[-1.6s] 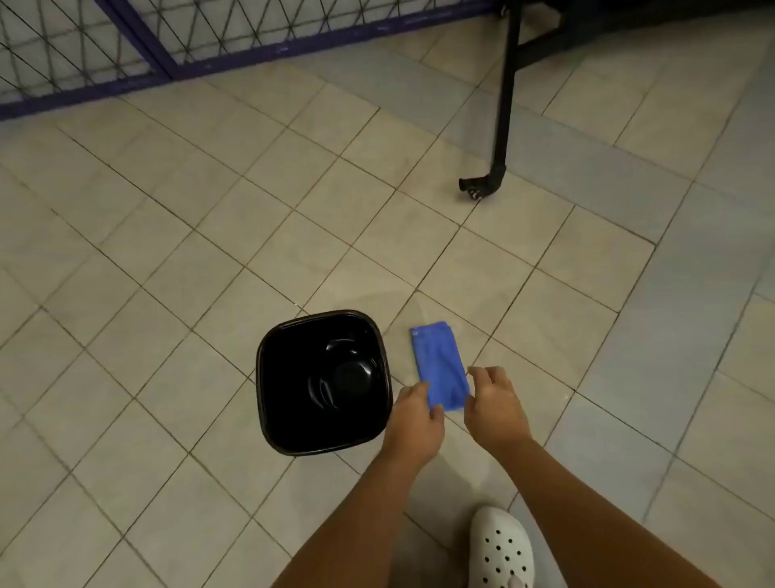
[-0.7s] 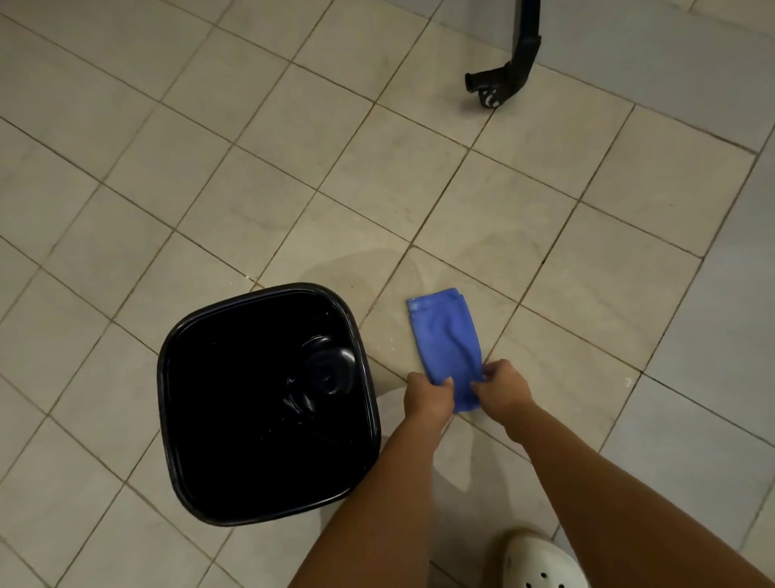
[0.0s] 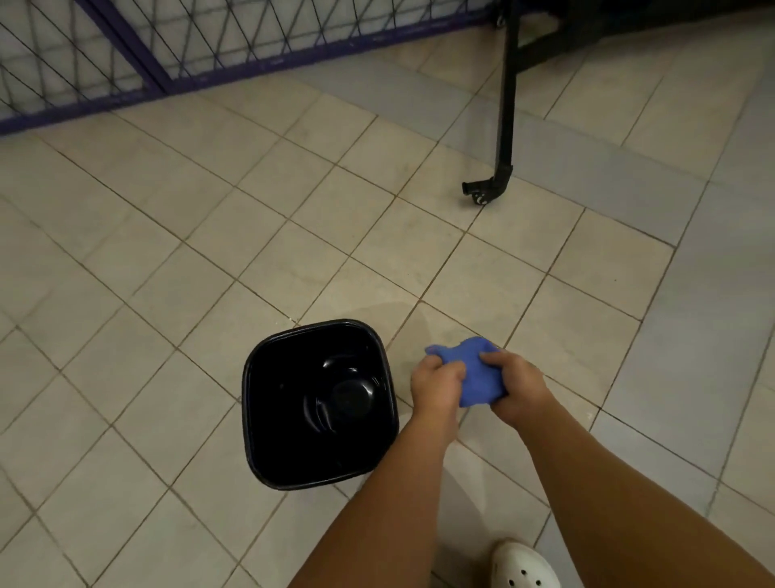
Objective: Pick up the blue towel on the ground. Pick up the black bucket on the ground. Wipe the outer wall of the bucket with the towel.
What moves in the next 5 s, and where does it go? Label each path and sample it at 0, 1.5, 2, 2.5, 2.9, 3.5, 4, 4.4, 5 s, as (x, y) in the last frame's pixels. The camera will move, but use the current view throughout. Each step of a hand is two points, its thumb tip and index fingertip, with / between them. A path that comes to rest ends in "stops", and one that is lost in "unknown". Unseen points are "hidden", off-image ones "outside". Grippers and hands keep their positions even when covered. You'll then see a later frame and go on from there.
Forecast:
blue towel: (472, 370) (437, 375) (471, 353) (454, 357) (427, 361) (458, 361) (478, 351) (460, 352) (438, 346)
black plastic bucket: (320, 404) (320, 404) (320, 404) (295, 406) (331, 399) (310, 400) (293, 389) (291, 384) (297, 379)
left hand: (461, 379)/(462, 371) (378, 339)/(395, 343) (400, 373)/(374, 370) (370, 394)/(354, 376) (294, 386)/(294, 371) (199, 362)/(234, 358) (171, 347)/(211, 341) (181, 342)/(218, 340) (172, 339)/(218, 337)
right hand: (479, 361)/(473, 356) (446, 352)/(434, 332) (484, 344)/(478, 315) (469, 335)/(459, 323) (424, 327)/(430, 314) (456, 340)/(470, 318) (461, 338)/(510, 253) (490, 355)/(472, 295) (433, 350)/(460, 335)

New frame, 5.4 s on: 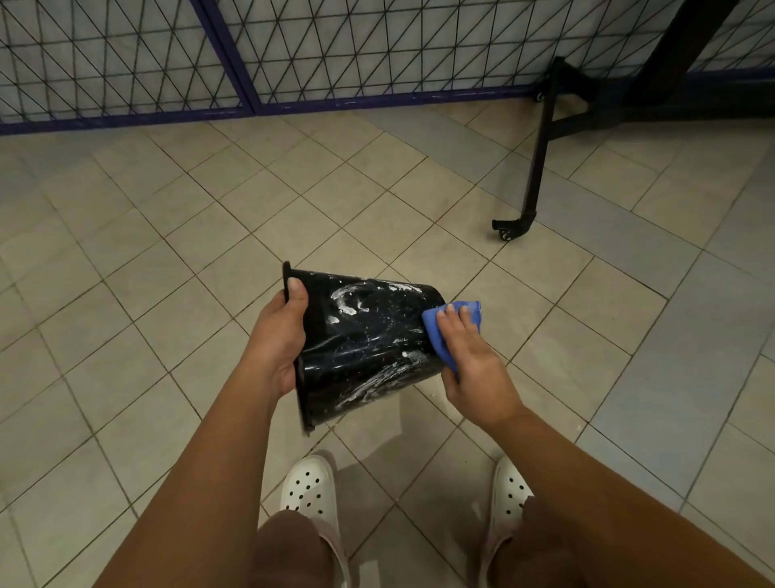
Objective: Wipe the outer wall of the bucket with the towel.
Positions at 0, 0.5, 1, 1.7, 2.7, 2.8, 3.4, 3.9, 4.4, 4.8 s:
blue towel: (446, 327) (452, 314) (456, 330) (424, 388) (425, 400) (426, 394) (439, 398) (430, 385) (436, 385) (417, 387)
black plastic bucket: (362, 342) (365, 339) (371, 342) (367, 376) (377, 387) (376, 389) (380, 384) (375, 385) (380, 370) (379, 372)
left hand: (298, 277)/(322, 289) (294, 276)/(322, 287) (318, 282)/(333, 290) (334, 331)/(337, 333) (338, 356)/(344, 359) (336, 357)/(342, 358) (346, 348)/(349, 351) (342, 353)/(340, 360) (347, 343)/(364, 362) (345, 348)/(362, 367)
right hand: (451, 366)/(444, 312) (457, 354)/(450, 303) (459, 361)/(455, 310) (429, 417)/(425, 370) (424, 426)/(422, 386) (427, 423)/(426, 381) (439, 427)/(442, 384) (429, 413)/(424, 380) (428, 409)/(433, 373) (417, 417)/(411, 373)

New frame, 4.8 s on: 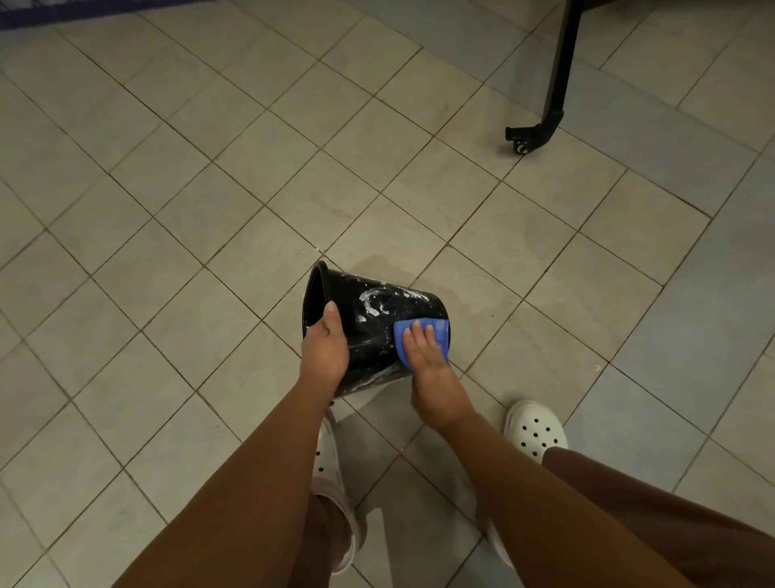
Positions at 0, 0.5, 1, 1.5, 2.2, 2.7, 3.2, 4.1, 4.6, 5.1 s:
blue towel: (419, 339) (414, 335) (405, 333) (399, 336) (404, 334) (395, 343) (390, 345) (402, 340) (401, 334) (408, 348)
left hand: (328, 300)/(353, 320) (330, 301)/(351, 319) (331, 298)/(351, 308) (332, 298)/(348, 303) (337, 296)/(355, 301) (339, 298)/(357, 306) (339, 302)/(360, 309) (337, 301)/(357, 305) (335, 306)/(349, 303) (339, 302)/(350, 301)
right hand: (421, 373)/(412, 324) (413, 363)/(406, 314) (407, 361)/(395, 314) (400, 367)/(386, 320) (399, 363)/(393, 315) (391, 391)/(383, 340) (382, 399)/(375, 347) (397, 384)/(395, 333) (399, 370)/(398, 324) (403, 384)/(392, 337)

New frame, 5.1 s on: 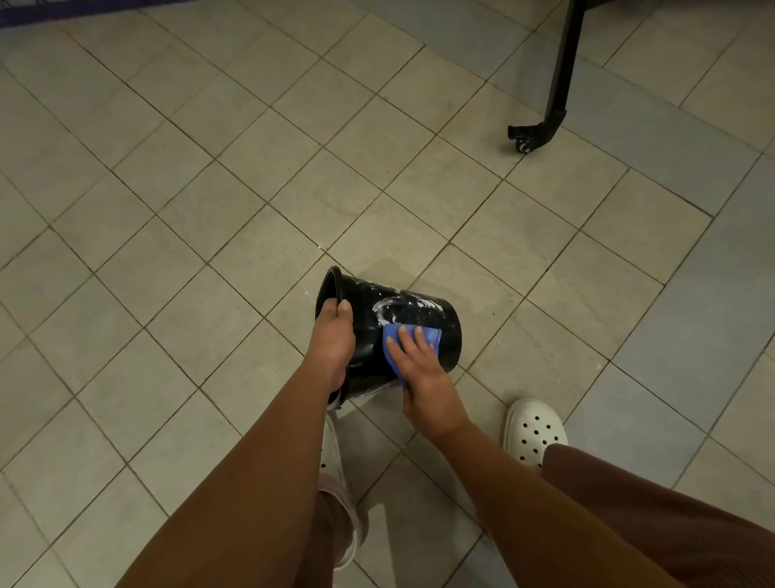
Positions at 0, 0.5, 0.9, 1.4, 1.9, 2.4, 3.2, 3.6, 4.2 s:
blue towel: (411, 346) (408, 344) (414, 333) (419, 336) (399, 339) (395, 337) (395, 312) (397, 310) (411, 337)
left hand: (343, 300)/(352, 299) (344, 304)/(355, 292) (345, 306)/(357, 294) (344, 304)/(359, 293) (341, 303)/(357, 294) (345, 301)/(357, 291) (352, 305)/(369, 292) (353, 305)/(367, 292) (342, 296)/(358, 299)
right hand: (405, 382)/(395, 335) (407, 390)/(392, 340) (399, 354)/(394, 319) (408, 375)/(406, 325) (392, 390)/(384, 340) (390, 385)/(381, 336) (393, 342)/(385, 290) (392, 339)/(385, 287) (400, 380)/(394, 324)

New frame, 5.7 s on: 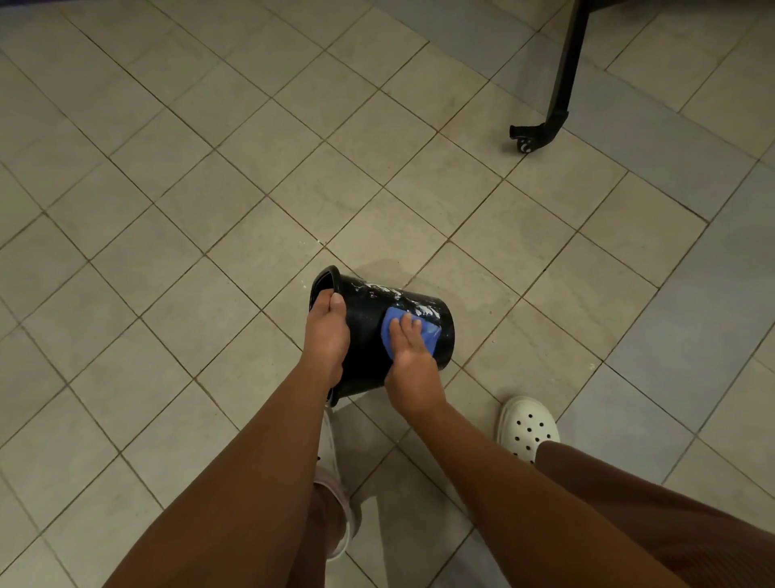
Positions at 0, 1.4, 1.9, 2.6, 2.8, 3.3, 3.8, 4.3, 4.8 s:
right hand: (398, 357)/(400, 310) (397, 354)/(395, 320) (396, 387)/(397, 336) (392, 343)/(401, 312) (384, 340)/(397, 317) (388, 346)/(407, 311) (408, 340)/(427, 314) (400, 342)/(416, 313) (398, 359)/(406, 324)

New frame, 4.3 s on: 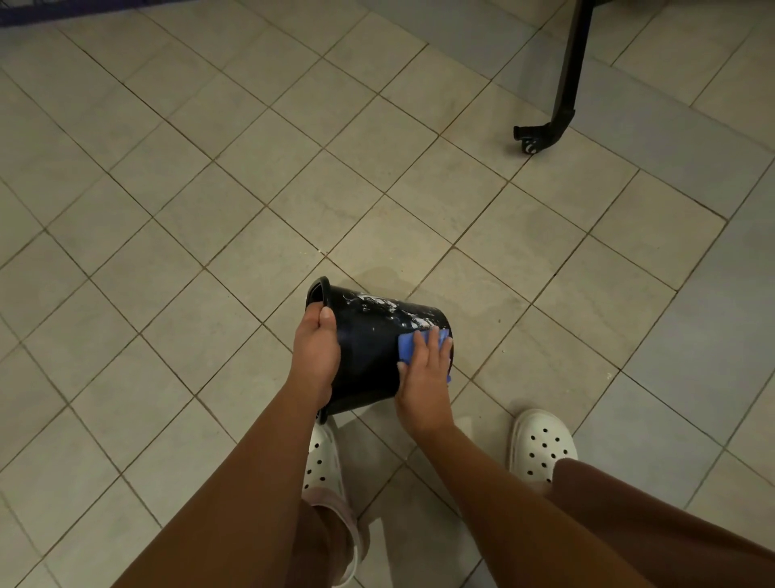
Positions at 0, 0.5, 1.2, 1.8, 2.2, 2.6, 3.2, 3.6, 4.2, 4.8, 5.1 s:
blue towel: (423, 348) (422, 342) (435, 341) (429, 349) (432, 340) (428, 336) (414, 342) (422, 334) (410, 336) (415, 329) (427, 335)
left hand: (320, 307)/(329, 303) (322, 309)/(328, 305) (323, 309)/(330, 307) (324, 307)/(330, 302) (323, 305)/(328, 298) (324, 306)/(332, 301) (318, 308)/(326, 300) (323, 306)/(335, 297) (325, 306)/(339, 299) (322, 309)/(336, 297) (324, 309)/(343, 314)
right hand: (405, 357)/(420, 325) (403, 375)/(411, 338) (430, 370)/(446, 324) (418, 376)/(436, 331) (422, 366)/(436, 321) (425, 361)/(437, 316) (409, 362)/(421, 319) (415, 357)/(427, 318) (406, 359)/(412, 316) (418, 352)/(417, 315) (431, 343)/(439, 319)

